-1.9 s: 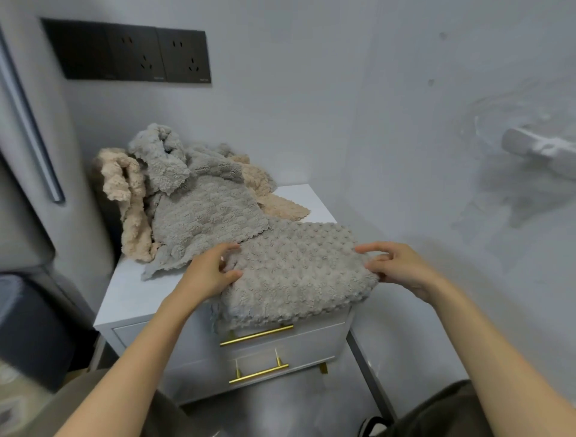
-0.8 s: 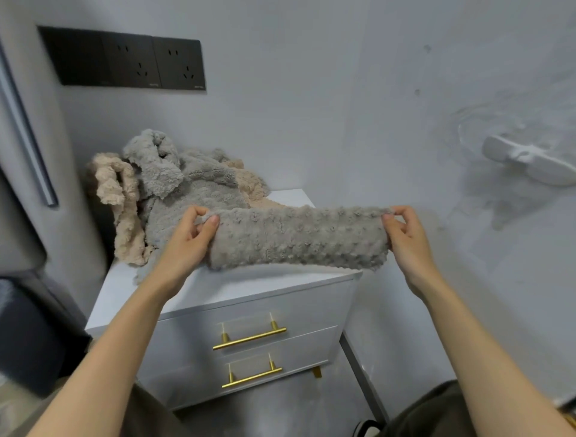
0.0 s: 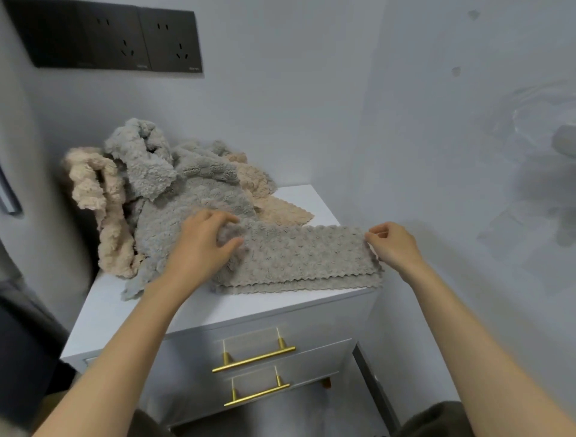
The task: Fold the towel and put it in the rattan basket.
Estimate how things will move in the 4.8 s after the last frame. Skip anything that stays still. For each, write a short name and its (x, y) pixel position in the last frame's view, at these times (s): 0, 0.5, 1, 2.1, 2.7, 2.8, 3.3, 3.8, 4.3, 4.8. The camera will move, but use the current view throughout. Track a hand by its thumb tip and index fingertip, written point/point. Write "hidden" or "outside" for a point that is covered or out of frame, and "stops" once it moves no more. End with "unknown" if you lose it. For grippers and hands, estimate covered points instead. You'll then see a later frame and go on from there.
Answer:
gray textured towel: (299, 257) (297, 257) (297, 259) (307, 261) (311, 267) (310, 262) (308, 257) (306, 253) (309, 255) (314, 254)
left hand: (245, 237)/(241, 217) (225, 285)/(236, 271) (212, 275)/(219, 269) (276, 230)/(272, 219) (286, 255)/(268, 259) (289, 263)/(272, 265) (295, 276)/(272, 256) (287, 335)/(301, 275) (277, 309)/(293, 279) (285, 280)/(277, 298)
right hand: (368, 235)/(367, 238) (374, 262)/(395, 270) (379, 263)/(385, 266) (388, 262)/(382, 250) (345, 208)/(348, 213) (340, 197)/(338, 200) (323, 210)/(312, 195) (332, 324)/(319, 283) (343, 306)/(321, 282) (349, 287)/(351, 297)

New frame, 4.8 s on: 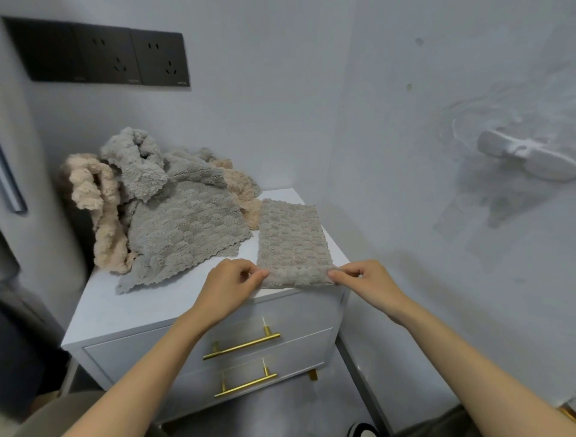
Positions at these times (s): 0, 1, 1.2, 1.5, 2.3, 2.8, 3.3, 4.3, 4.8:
left hand: (268, 270)/(261, 286) (273, 279)/(283, 269) (276, 279)/(283, 264) (269, 267)/(276, 261) (272, 254)/(275, 249) (281, 270)/(285, 256) (267, 258)/(280, 247) (269, 252)/(277, 249) (270, 267)/(276, 249)
right hand: (325, 272)/(327, 282) (320, 291)/(304, 271) (327, 287)/(317, 271) (329, 267)/(322, 264) (328, 254)/(320, 247) (315, 272)/(307, 259) (331, 262)/(317, 251) (314, 260)/(300, 247) (312, 273)/(302, 253)

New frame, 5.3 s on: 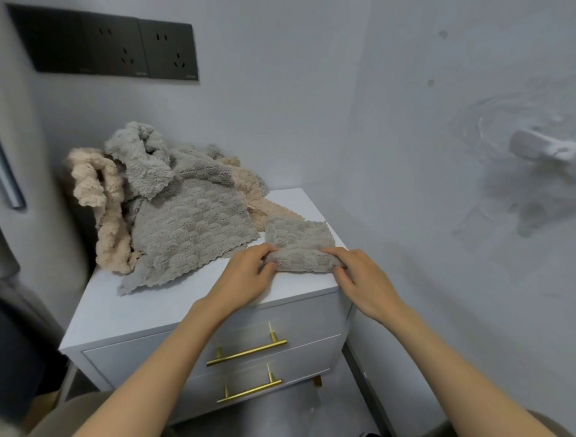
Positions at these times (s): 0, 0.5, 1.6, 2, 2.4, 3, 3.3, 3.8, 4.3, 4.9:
gray textured towel: (300, 249) (300, 258) (298, 256) (301, 257) (300, 259) (307, 258) (330, 260) outside outside outside
left hand: (275, 261)/(282, 249) (271, 252)/(260, 267) (268, 268)/(279, 245) (268, 251)/(258, 268) (267, 246)/(256, 260) (283, 250)/(266, 262) (296, 251)/(278, 257) (444, 308)/(438, 300) outside outside
right hand: (336, 265)/(321, 249) (331, 251)/(336, 257) (330, 272)/(316, 248) (329, 250)/(324, 249) (325, 247)/(332, 264) (334, 242)/(335, 248) (367, 236)/(363, 232) outside outside outside

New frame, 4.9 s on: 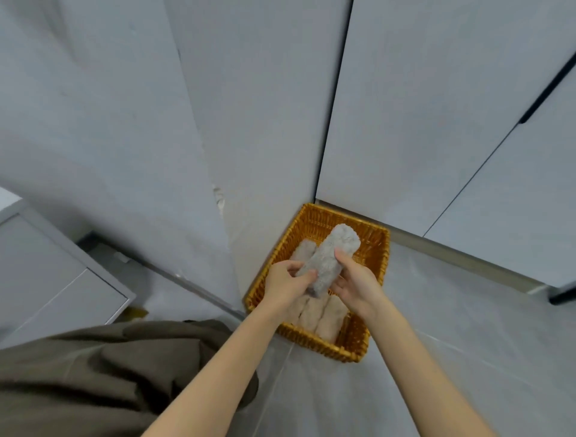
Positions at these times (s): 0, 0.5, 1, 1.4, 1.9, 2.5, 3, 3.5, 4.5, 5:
gray textured towel: (329, 259) (340, 266) (328, 272) (327, 271) (324, 285) (324, 285) hidden hidden hidden hidden
left hand: (316, 271)/(311, 267) (281, 284)/(279, 275) (281, 281)/(281, 267) (283, 275)/(285, 263) (280, 265)/(284, 250) (125, 213)/(140, 189) outside outside outside outside
right hand: (331, 252)/(326, 255) (340, 261)/(346, 259) (333, 269)/(344, 266) (329, 276)/(331, 264) (316, 261)/(312, 252) (171, 210)/(145, 192) outside outside outside outside

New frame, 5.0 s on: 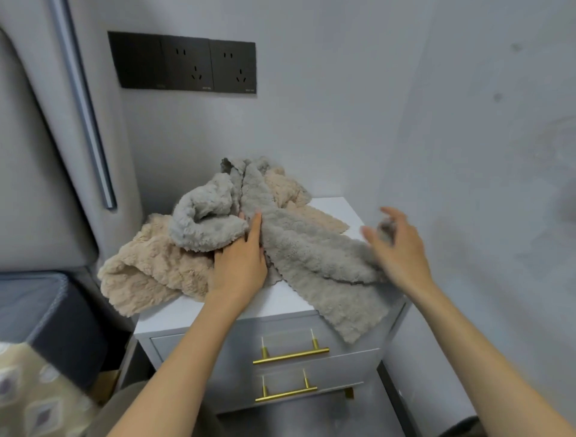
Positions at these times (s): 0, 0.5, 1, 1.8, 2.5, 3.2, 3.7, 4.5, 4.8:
gray textured towel: (328, 270) (368, 272) (337, 273) (332, 271) (342, 293) (348, 278) (346, 281) (328, 264) (334, 243)
crumpled light gray towel: (207, 214) (202, 210) (204, 211) (203, 200) stops
fluffy beige towel: (153, 266) (153, 266) (164, 257) (174, 242) stops
gray textured towel: (255, 189) (255, 189) (256, 205) (256, 189) (281, 202) stops
left hand: (260, 246)/(255, 207) (283, 280)/(267, 228) (282, 249)/(273, 220) (279, 245)/(272, 211) (301, 262)/(282, 240) (297, 272)/(259, 261) (306, 254)/(296, 264) (274, 238)/(272, 239) (276, 212)/(272, 218)
right hand: (365, 223)/(380, 206) (386, 243)/(393, 253) (340, 245)/(342, 249) (330, 242)/(330, 231) (401, 279)/(405, 281) (425, 242)/(430, 245) (426, 257)/(421, 265) (419, 244)/(415, 243) (447, 214)/(440, 227)

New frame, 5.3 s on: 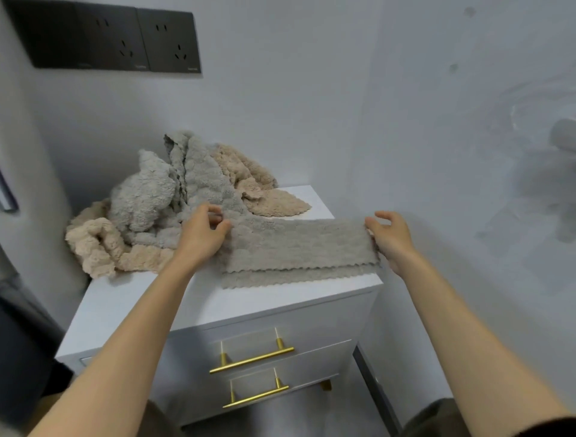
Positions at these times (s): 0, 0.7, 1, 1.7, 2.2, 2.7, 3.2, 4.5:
gray textured towel: (299, 250) (297, 249) (302, 248) (301, 254) (301, 254) (302, 257) (304, 263) (302, 255)
left hand: (232, 217)/(222, 209) (233, 250)/(216, 266) (236, 235)/(229, 247) (238, 270)/(220, 275) (250, 225)/(245, 219) (257, 249)/(244, 249) (282, 283)/(259, 272) (261, 315)/(270, 284)
right hand: (363, 217)/(370, 214) (368, 242)/(375, 251) (383, 230)/(386, 233) (389, 267)/(385, 269) (362, 257)/(369, 257) (372, 215)/(364, 209) (322, 208)/(314, 185) (326, 307)/(315, 283)

